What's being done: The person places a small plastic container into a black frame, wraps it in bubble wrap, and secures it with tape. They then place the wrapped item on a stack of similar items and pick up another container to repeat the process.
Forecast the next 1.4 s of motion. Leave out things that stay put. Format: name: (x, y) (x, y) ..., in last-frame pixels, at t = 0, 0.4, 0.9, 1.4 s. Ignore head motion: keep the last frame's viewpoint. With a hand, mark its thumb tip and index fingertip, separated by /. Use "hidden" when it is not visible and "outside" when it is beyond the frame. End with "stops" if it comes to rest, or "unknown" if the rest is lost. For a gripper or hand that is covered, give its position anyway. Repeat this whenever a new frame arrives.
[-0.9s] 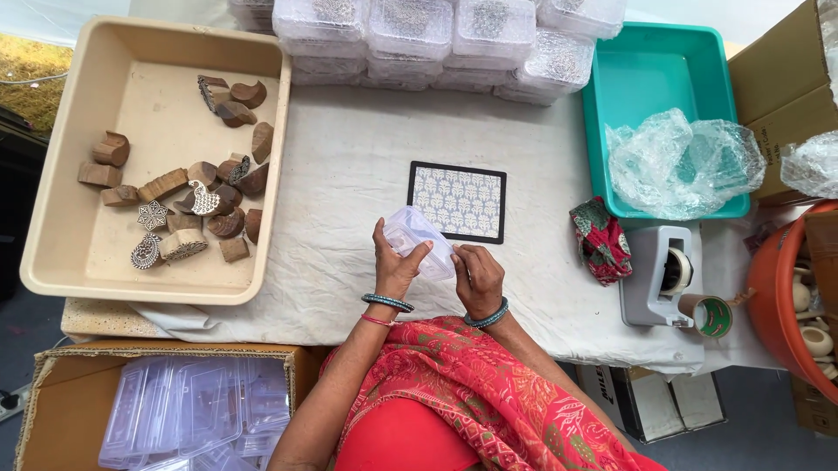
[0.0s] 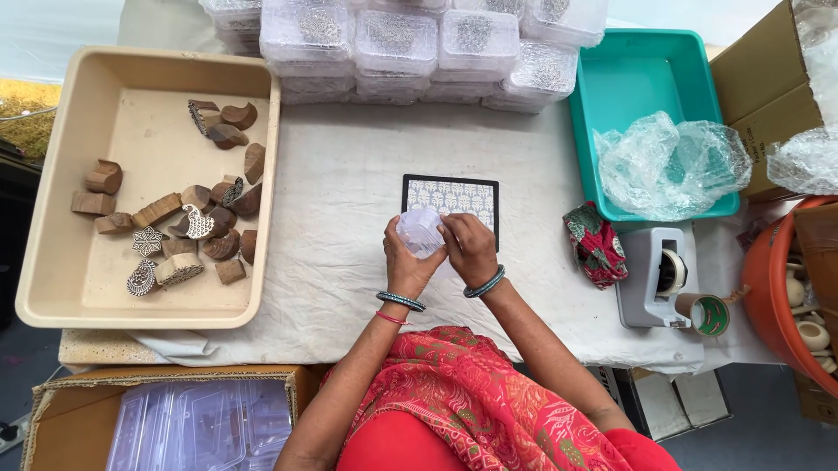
small clear plastic container: (420, 232) (433, 251) (431, 227) (433, 240)
red and green patterned cloth: (594, 245) (594, 245) (600, 226) (457, 236)
left hand: (448, 249)/(396, 215) (443, 261)/(402, 219) (420, 253)/(390, 208) (444, 273)/(424, 201)
right hand: (439, 227)/(442, 216) (463, 205)/(463, 209) (582, 244)/(605, 229) (464, 244)/(452, 225)

